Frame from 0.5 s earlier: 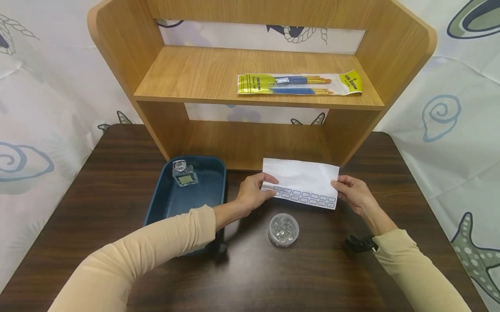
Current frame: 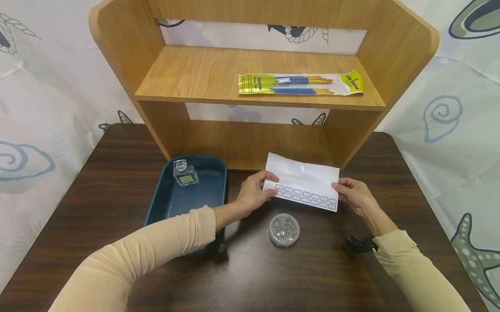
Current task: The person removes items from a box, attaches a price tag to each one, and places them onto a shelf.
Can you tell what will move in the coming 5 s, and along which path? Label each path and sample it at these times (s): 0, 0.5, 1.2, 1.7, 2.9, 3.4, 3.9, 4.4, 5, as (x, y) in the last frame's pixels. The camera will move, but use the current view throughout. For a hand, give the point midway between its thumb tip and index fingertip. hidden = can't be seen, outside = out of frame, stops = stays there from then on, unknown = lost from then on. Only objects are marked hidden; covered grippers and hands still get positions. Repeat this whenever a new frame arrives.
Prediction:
white sheet of label stickers: (302, 182) (302, 185) (303, 185) (302, 187) (308, 194) stops
small blue-bordered price tag: (280, 187) (280, 190) (282, 190) (284, 188) (277, 191) (287, 211) (283, 236) (281, 244) (281, 243)
left hand: (271, 187) (270, 190) (272, 190) (274, 189) (267, 191) (278, 210) (272, 235) (270, 245) (271, 243)
right hand: (325, 184) (324, 184) (323, 187) (321, 188) (331, 181) (287, 209) (282, 238) (280, 245) (280, 243)

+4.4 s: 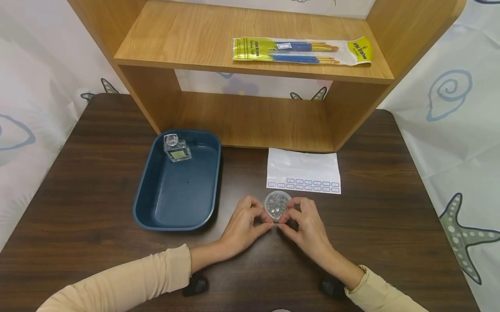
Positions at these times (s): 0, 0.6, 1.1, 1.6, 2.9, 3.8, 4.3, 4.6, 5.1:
left hand: (265, 225) (265, 223) (265, 223) (263, 223) (261, 212) (268, 206) stops
right hand: (275, 225) (275, 223) (276, 222) (277, 218) (276, 206) (277, 206) (334, 151) (372, 114) (366, 102)

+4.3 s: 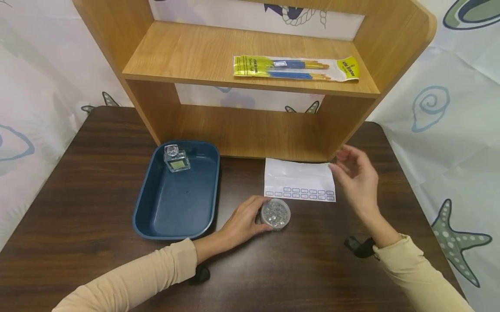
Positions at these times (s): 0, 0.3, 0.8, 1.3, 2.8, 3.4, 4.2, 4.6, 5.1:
clear round container of metal pins: (275, 214) (275, 215) (275, 216) (275, 220) (210, 73) (204, 56) stops
small blue-bordered price tag: hidden hidden hidden hidden (215, 78) (208, 61) stops
left hand: (265, 213) (265, 213) (265, 216) (266, 218) (195, 69) (191, 49) (190, 50) (190, 50) (184, 49)
right hand: (328, 158) (361, 124) (355, 114) stops

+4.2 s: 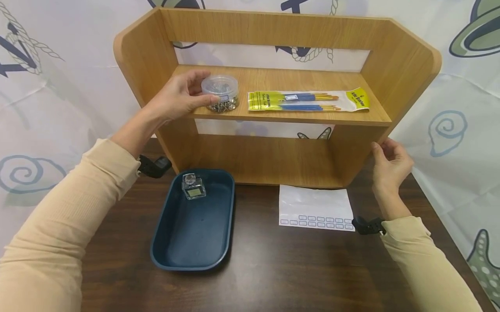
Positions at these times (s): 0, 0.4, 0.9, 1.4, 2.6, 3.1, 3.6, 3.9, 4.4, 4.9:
left hand: (209, 87) (209, 87) (204, 86) (183, 98) (163, 177) (166, 183) (164, 187) stops
right hand: (369, 140) (369, 140) (369, 140) (369, 141) (291, 155) (250, 166) (214, 176) (200, 177) (189, 176) (184, 177)

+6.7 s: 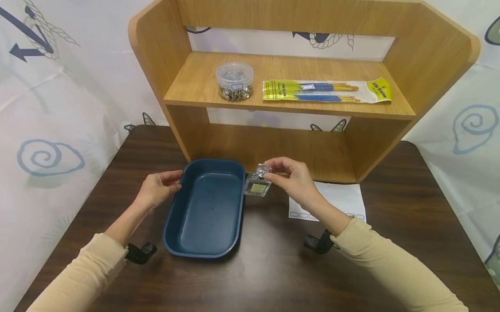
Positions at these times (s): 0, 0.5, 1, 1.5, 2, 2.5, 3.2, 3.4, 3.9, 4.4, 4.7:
square glass perfume bottle: (259, 182) (292, 209) (304, 226) (306, 229) stops
left hand: (176, 180) (177, 179) (177, 179) (177, 179) (177, 179) (177, 180) (177, 179) (177, 178) (192, 161) (267, 174) (282, 181)
right hand: (258, 171) (294, 200) (304, 217) (306, 222) (307, 225) (308, 225) (357, 186) (357, 189) (352, 192) stops

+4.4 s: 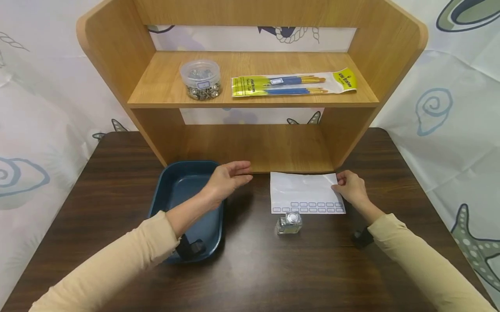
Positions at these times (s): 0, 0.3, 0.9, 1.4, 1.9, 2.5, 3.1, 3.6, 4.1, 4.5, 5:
white sheet of label stickers: (306, 193) (306, 193) (307, 194) (308, 195) (306, 194) (305, 188) (304, 185) (304, 172) (300, 166) (295, 169) (295, 173)
left hand: (244, 172) (261, 177) (265, 183) (266, 183) (264, 182) (261, 178) (260, 176) (259, 180) (274, 179) stops
right hand: (329, 183) (329, 183) (329, 184) (330, 183) (331, 182) (331, 176) (329, 174) (332, 167) (329, 166) (326, 169) (325, 171)

